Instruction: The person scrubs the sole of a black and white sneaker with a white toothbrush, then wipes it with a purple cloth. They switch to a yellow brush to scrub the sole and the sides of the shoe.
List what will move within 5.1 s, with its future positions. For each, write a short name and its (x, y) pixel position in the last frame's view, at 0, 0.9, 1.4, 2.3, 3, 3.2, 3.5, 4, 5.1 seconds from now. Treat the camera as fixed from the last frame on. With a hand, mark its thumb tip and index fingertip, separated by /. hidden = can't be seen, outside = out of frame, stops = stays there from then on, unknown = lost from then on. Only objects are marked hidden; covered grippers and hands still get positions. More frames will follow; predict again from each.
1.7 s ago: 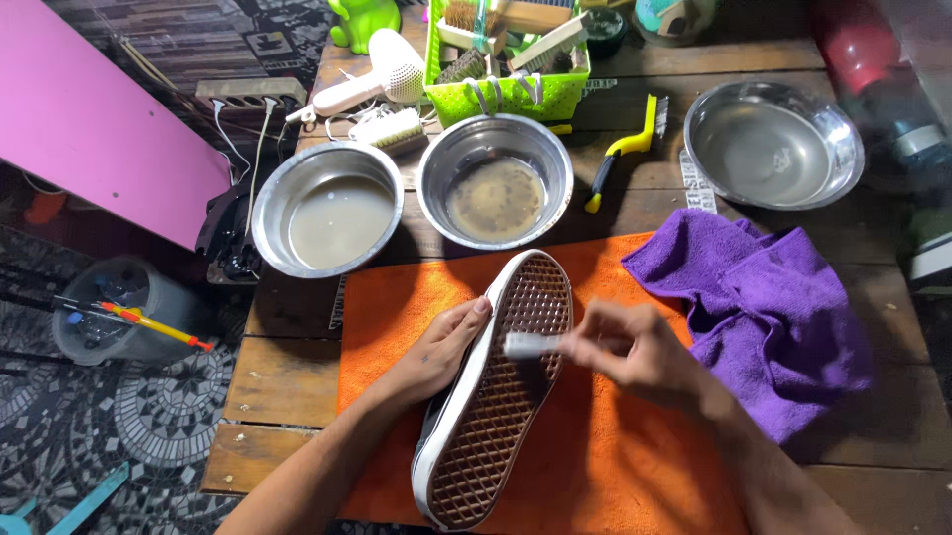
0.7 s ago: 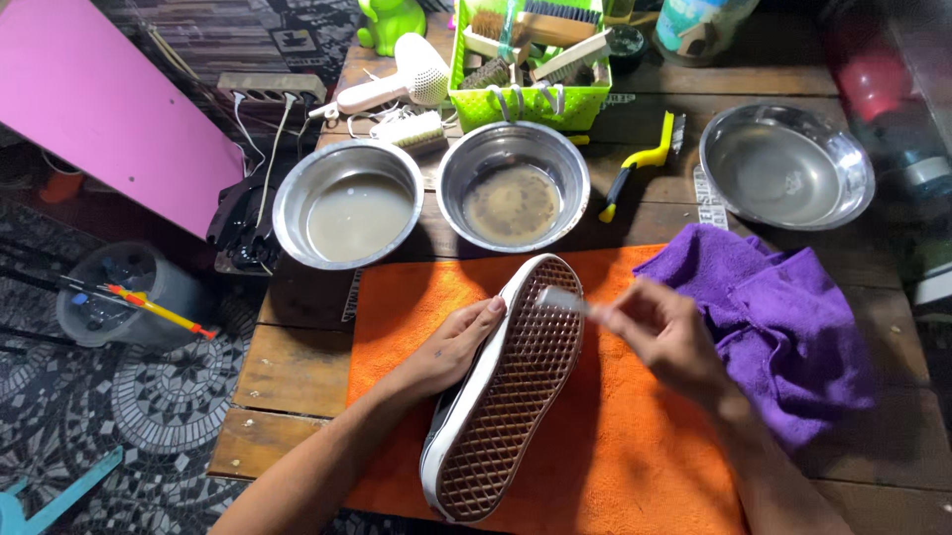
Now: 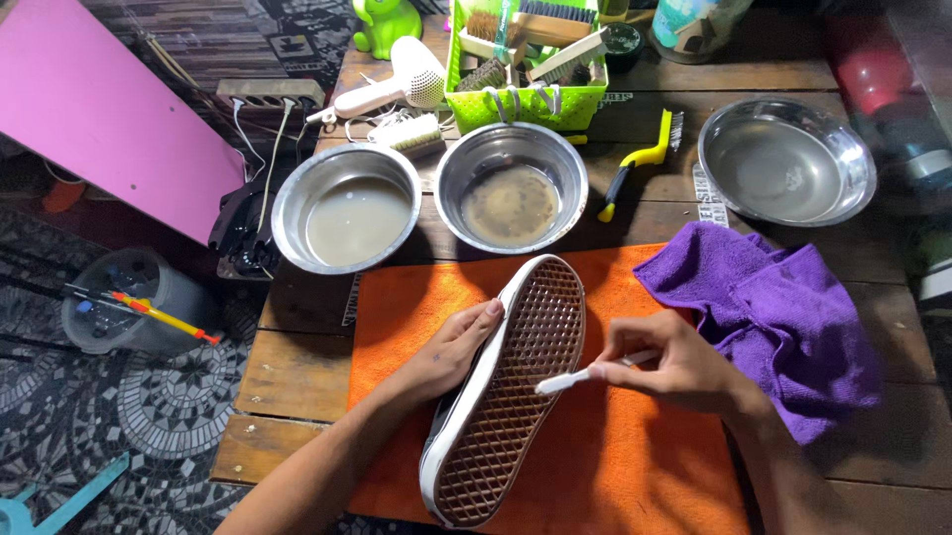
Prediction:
white toothbrush: (601, 370) (620, 339) (629, 339) (618, 322) (611, 284) (606, 284) (610, 299) (635, 301) (601, 401)
left hand: (499, 302)/(518, 337) (487, 287)/(506, 329) (490, 293)/(508, 334) (490, 295)/(505, 328) (490, 302)/(506, 337) (486, 296)/(503, 325) (488, 300)/(501, 334) (487, 297)/(505, 330) (495, 306)/(511, 330)
right hand: (596, 378)/(604, 374) (614, 342)/(618, 344) (618, 340)/(625, 342) (611, 323)/(620, 323) (598, 282)/(607, 286) (601, 281)/(606, 284) (600, 292)/(606, 295) (622, 301)/(631, 303) (599, 396)/(609, 400)

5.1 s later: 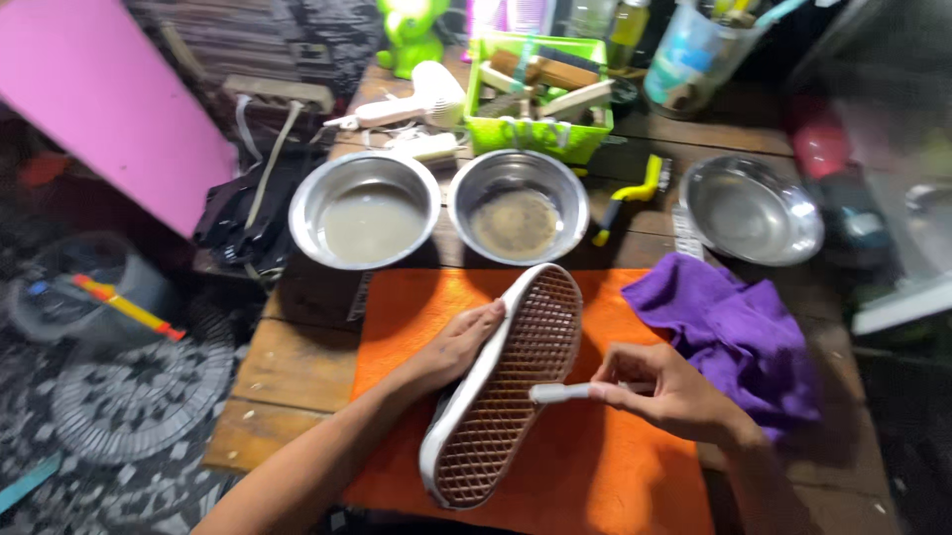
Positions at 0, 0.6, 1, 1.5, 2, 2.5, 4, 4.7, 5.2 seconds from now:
black and white sneaker: (503, 386) (482, 380) (493, 385) (501, 376) (501, 384) (490, 394) (512, 388) stops
white toothbrush: (601, 389) (858, 455) stops
purple cloth: (735, 334) (735, 334) (735, 334) (775, 346) (706, 385) (625, 329) (657, 354) (624, 343) (613, 343)
left hand: (499, 308)/(511, 332) (468, 305)/(482, 304) (488, 303)/(497, 331) (493, 303)/(506, 327) (494, 308)/(517, 327) (496, 313)/(509, 341) (503, 320)/(509, 353) (505, 317)/(509, 345) (512, 313)/(510, 337)
right hand: (590, 393)/(598, 397) (877, 468)/(885, 476) (769, 416)/(827, 367) (841, 370)/(845, 367) (815, 359)/(800, 385) (536, 328)/(535, 309) (705, 387)/(668, 384) (545, 434)/(538, 395) (539, 397)/(531, 350)

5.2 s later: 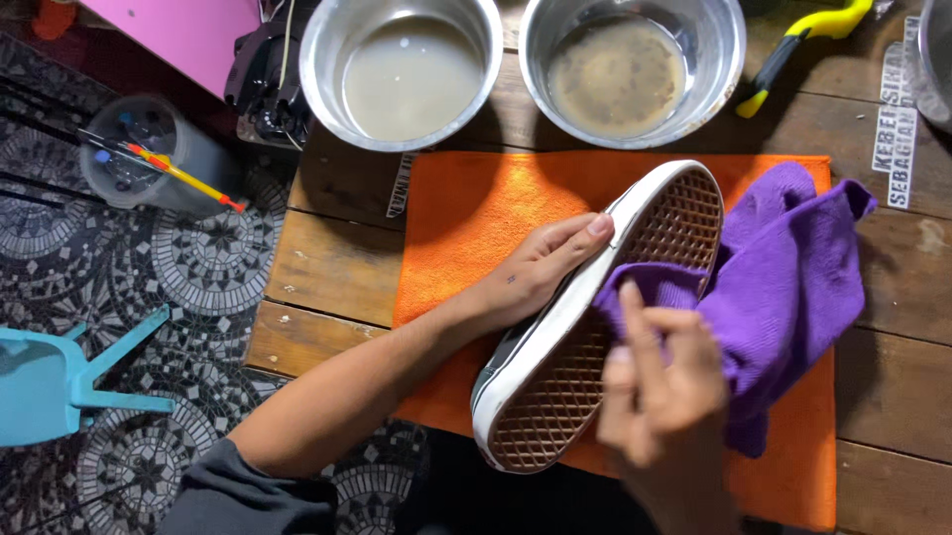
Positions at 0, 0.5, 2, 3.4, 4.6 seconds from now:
black and white sneaker: (588, 324) (591, 316) (595, 321) (595, 332) (611, 326)
purple cloth: (766, 290) (729, 341) (787, 283) (771, 274) (810, 312)
left hand: (604, 227)/(596, 261) (593, 224)/(622, 251) (601, 242)/(629, 275) (611, 248)/(605, 287) (656, 393)/(598, 220)
right hand: (629, 348)/(626, 285) (628, 495)/(605, 451) (823, 284)/(789, 236) (712, 250)/(721, 206) (711, 255)/(707, 204)

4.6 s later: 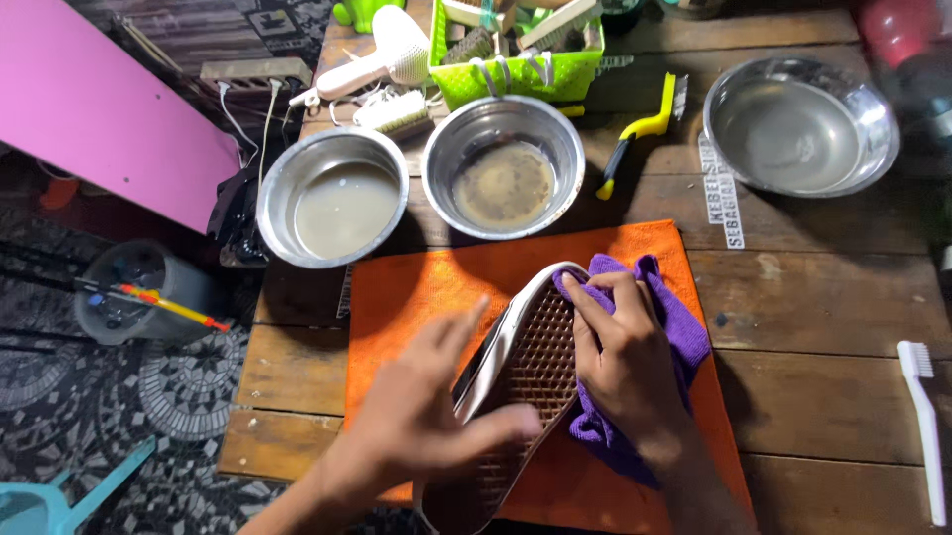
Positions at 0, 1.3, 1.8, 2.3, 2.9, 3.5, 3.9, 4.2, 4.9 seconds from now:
black and white sneaker: (513, 379) (494, 367) (499, 362) (497, 355) (485, 345) (495, 356) (502, 363) (506, 360) (497, 346)
purple cloth: (654, 342) (648, 345) (650, 356) (655, 355) (608, 402) (632, 387) (615, 410) (653, 381) (632, 394)
left hand: (537, 427)/(484, 296) (510, 429)/(478, 335) (481, 428)/(474, 336) (503, 421)/(478, 340) (490, 416)/(480, 320) (516, 415)/(479, 324) (539, 428)/(491, 334) (535, 411)/(486, 330) (510, 385)/(477, 325)
right hand: (579, 309)/(563, 272) (561, 372)/(535, 332) (536, 402)/(509, 365) (521, 387)/(485, 360) (600, 325)/(563, 305) (587, 306)/(568, 274) (610, 306)/(598, 273) (581, 351)/(548, 317) (632, 324)/(616, 288)

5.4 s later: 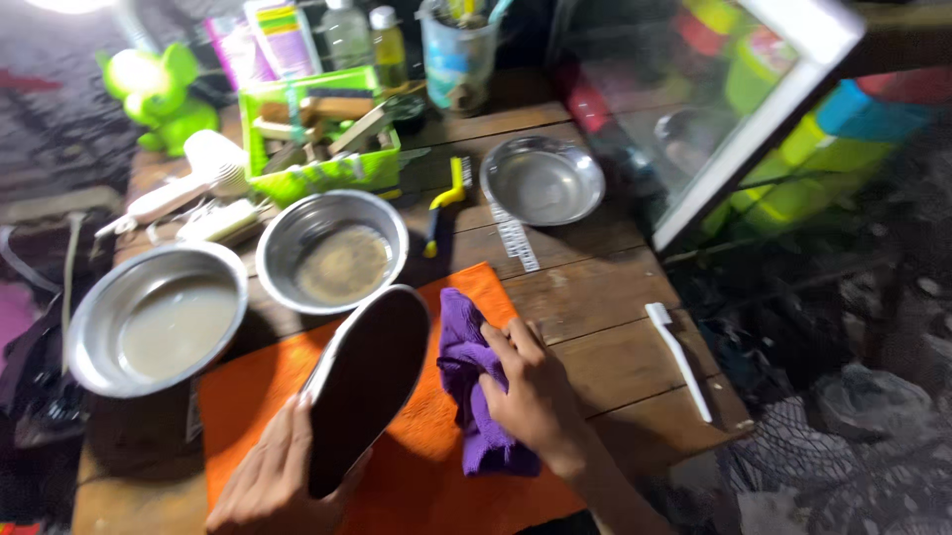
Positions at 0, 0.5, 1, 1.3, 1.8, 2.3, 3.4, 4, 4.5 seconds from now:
black and white sneaker: (351, 398) (366, 398) (361, 410) (357, 414) (359, 415) (358, 409) (370, 408) (354, 435) (363, 441)
white toothbrush: (681, 358) (681, 358) (681, 358) (675, 336) (633, 292) stops
purple cloth: (479, 386) (568, 306) (587, 308) stops
yellow brush with black grip: (442, 201) (442, 201) (442, 201) (442, 201) (442, 201) (442, 201) (477, 259) (509, 376) (510, 376)
left hand: (360, 433)/(300, 395) (373, 436)/(319, 394) (384, 453)/(332, 404) (381, 461)/(332, 408) (378, 448)/(335, 405) (333, 410)/(318, 394) (339, 421)/(334, 399) (353, 413)/(336, 426) (380, 444)/(357, 437)
right hand: (488, 371)/(482, 324) (553, 313)/(558, 265) (677, 346)/(684, 329) (679, 346)/(676, 331) (628, 267)/(631, 257) (440, 215)/(450, 223) (476, 279)/(474, 287) (516, 397)/(519, 414) (519, 378)/(514, 411)

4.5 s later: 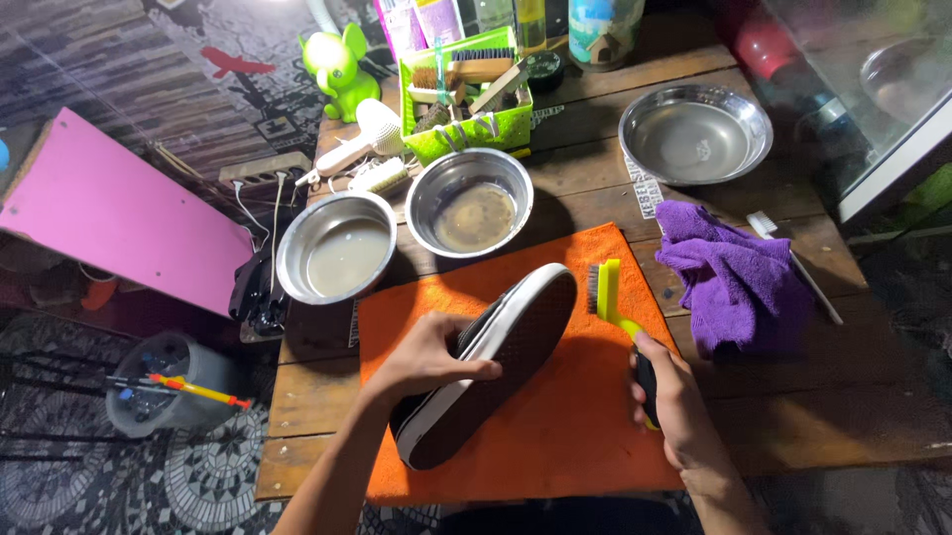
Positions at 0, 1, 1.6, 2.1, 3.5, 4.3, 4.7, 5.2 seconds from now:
black and white sneaker: (483, 366) (400, 360) (415, 400) (477, 369) (474, 369) (471, 368) (485, 381) (483, 378)
yellow brush with black grip: (631, 333) hidden (419, 295) (627, 306) (520, 325) (570, 332) (552, 321) (588, 294)
left hand: (498, 370)/(479, 362) (394, 323)/(434, 290) (388, 366)/(439, 349) (471, 304)/(492, 336) (473, 311)/(499, 325) (470, 309)/(489, 335) (472, 324)/(494, 322) (470, 332)/(490, 325)
right hand: (641, 336)/(632, 369) (425, 359)/(418, 357) (516, 310)/(502, 306) (630, 329)/(623, 346) (515, 303)/(541, 325) (588, 331)/(589, 349) (563, 338)/(547, 311) (571, 304)/(574, 286)

